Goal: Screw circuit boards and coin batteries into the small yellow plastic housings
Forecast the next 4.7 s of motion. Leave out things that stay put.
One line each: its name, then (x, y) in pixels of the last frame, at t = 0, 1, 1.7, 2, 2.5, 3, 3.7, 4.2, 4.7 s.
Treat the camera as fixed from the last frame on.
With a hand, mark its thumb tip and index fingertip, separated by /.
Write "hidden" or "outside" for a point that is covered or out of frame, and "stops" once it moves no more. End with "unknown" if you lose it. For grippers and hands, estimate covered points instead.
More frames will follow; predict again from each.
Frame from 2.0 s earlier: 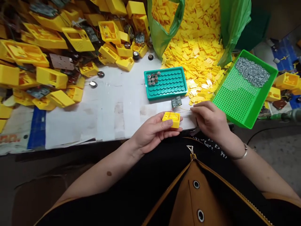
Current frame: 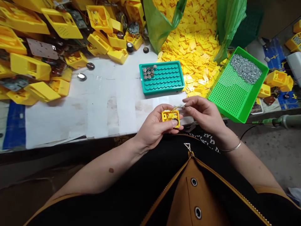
small yellow plastic housing: (171, 119) (173, 118) (171, 112) (172, 113) (172, 112) (171, 115) (172, 114) (173, 115) (210, 113)
small wired circuit board: (182, 108) (187, 109) (178, 125) (180, 116) (175, 120) (171, 116) (172, 114) (173, 115) (210, 113)
electric screwdriver: (287, 121) (287, 121) (287, 121) (287, 121) (287, 121) (287, 121) (287, 121) outside outside
left hand: (182, 124)/(173, 111) (182, 122)/(177, 110) (173, 111)/(175, 102) (174, 119)/(176, 104) (176, 125)/(178, 104) (173, 116)/(178, 104) (172, 112)/(177, 106) (172, 112)/(177, 106) (211, 113)/(216, 110)
right hand: (185, 110)/(185, 107) (190, 107)/(187, 102) (181, 125)/(173, 124) (185, 118)/(175, 108) (183, 119)/(172, 117) (179, 114)/(172, 111) (175, 117)/(176, 111) (195, 118)/(193, 103) outside

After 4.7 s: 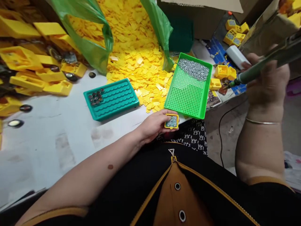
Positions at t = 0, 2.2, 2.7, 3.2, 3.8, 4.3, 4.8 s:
small yellow plastic housing: (171, 121) (170, 123) (169, 123) (134, 136) (111, 137) (95, 129) (112, 126)
small wired circuit board: (171, 121) (170, 123) (169, 123) (144, 129) (108, 139) hidden hidden
electric screwdriver: (268, 64) (216, 98) (240, 104) hidden hidden hidden (208, 93)
silver coin batteries: hidden hidden hidden hidden (101, 100) (102, 98) (107, 118)
left hand: (172, 121)/(176, 116) (173, 121)/(176, 116) (172, 116)/(175, 116) (138, 142)/(136, 128) (115, 142)/(118, 127) (90, 132)/(98, 118) (110, 126)/(111, 113)
right hand: (265, 55)/(244, 56) (174, 116)/(171, 110) (230, 107)/(236, 86) unknown

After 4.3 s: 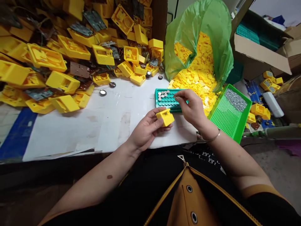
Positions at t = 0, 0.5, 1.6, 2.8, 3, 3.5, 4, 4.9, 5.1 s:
small yellow plastic housing: (165, 117) (174, 119) (175, 117) (180, 122) (180, 123) (181, 126) (185, 127) (187, 133) (188, 133)
silver coin batteries: (175, 97) (177, 113) (177, 113) (180, 119) (179, 120) (181, 122) (184, 125) hidden hidden
flat yellow battery cover: hidden hidden hidden hidden (195, 107) (196, 115) (196, 126) (188, 132) (188, 132)
left hand: (168, 118)/(166, 110) (175, 119)/(175, 110) (173, 116)/(174, 108) (182, 120)/(183, 114) (180, 116)/(184, 118) (182, 120)/(185, 124) (193, 133)/(189, 123) (194, 145)/(192, 131) (194, 146)/(192, 132)
right hand: (176, 98)/(173, 99) (178, 114)/(178, 115) (177, 112)/(178, 112) (198, 106)/(197, 109) (198, 104)/(196, 108) (198, 127)/(193, 125) (198, 129)/(193, 127) (190, 133)/(186, 121) (190, 134)/(186, 122)

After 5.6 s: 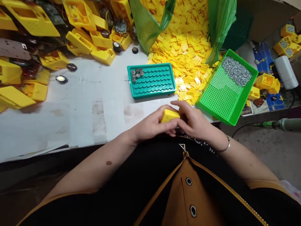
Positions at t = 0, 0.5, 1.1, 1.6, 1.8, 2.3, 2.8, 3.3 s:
small yellow plastic housing: (170, 117) (196, 120) (199, 113) stops
electric screwdriver: (289, 125) outside outside outside outside (300, 122) outside outside
flat yellow battery cover: (171, 114) (196, 118) (199, 110) stops
left hand: (179, 125)/(177, 116) (205, 117)/(201, 119) (206, 109)/(202, 112) (207, 108)/(203, 111) (204, 109)/(203, 111) (205, 105)/(205, 109) (206, 105)/(203, 111) (208, 106)/(204, 112)

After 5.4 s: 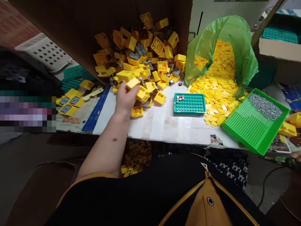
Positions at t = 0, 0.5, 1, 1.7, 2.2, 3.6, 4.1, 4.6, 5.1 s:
small yellow plastic housing: (133, 83) (150, 91) (183, 107) (180, 128) (182, 132) (188, 137) (190, 137) (195, 135) (194, 141)
small wired circuit board: hidden hidden hidden (195, 127) (194, 131) (188, 123) (188, 124) (199, 125) (204, 131)

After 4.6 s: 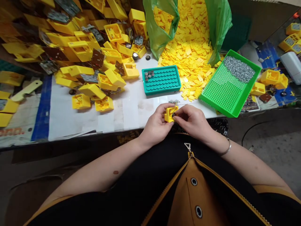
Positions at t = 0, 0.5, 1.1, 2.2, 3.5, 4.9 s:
small yellow plastic housing: (171, 114) (169, 120) (165, 114) (164, 113) (165, 115) (163, 112)
small wired circuit board: (174, 102) (178, 107) (174, 106) (169, 115) (165, 116) (163, 114)
left hand: (176, 122)/(174, 107) (179, 124)/(172, 113) (172, 116)/(169, 107) (169, 122)/(170, 105) (165, 112)/(169, 108) (167, 117)/(169, 107)
right hand: (175, 117)/(175, 116) (183, 115)/(179, 103) (178, 111)/(173, 102) (174, 116)/(166, 109) (171, 117)/(166, 111) (170, 116)/(163, 110)

